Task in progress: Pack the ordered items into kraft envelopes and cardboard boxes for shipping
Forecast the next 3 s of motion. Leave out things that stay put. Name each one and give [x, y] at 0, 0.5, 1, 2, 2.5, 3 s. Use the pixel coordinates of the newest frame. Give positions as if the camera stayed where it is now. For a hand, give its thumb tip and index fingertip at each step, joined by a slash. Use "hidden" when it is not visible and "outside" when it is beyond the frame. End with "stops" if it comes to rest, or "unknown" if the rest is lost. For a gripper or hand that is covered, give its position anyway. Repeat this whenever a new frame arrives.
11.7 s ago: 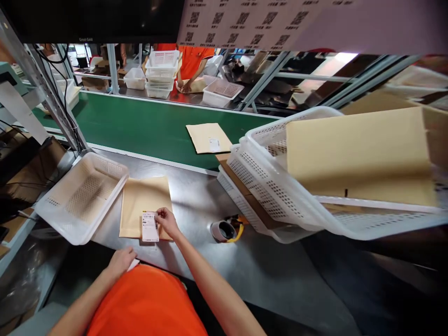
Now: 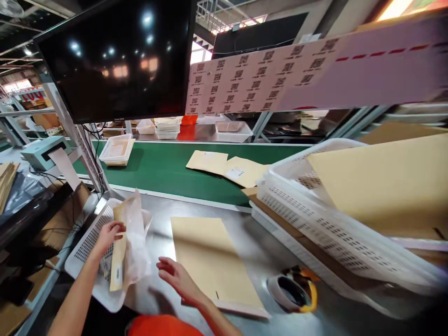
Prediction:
kraft padded envelope: [212, 263] [212, 263] [212, 263] [212, 263] [212, 263] [230, 274]
flat tan item in translucent bag: [129, 245] [153, 249] [209, 273] [206, 267] [201, 271] [209, 264]
left hand: [121, 229]/[124, 229] [140, 278]/[145, 254] [175, 293]/[187, 292] [182, 274]/[172, 280] [174, 270]/[167, 278] [199, 278]/[188, 287]

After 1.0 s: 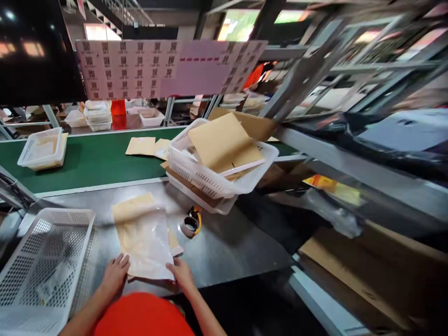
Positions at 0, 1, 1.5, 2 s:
kraft padded envelope: [143, 224] [143, 224] [143, 224] [155, 234]
flat tan item in translucent bag: [146, 241] [142, 237] [138, 243] [139, 235]
left hand: [121, 274]/[132, 266] [123, 255]/[116, 265] [115, 255]/[112, 266] [131, 251]/[125, 263]

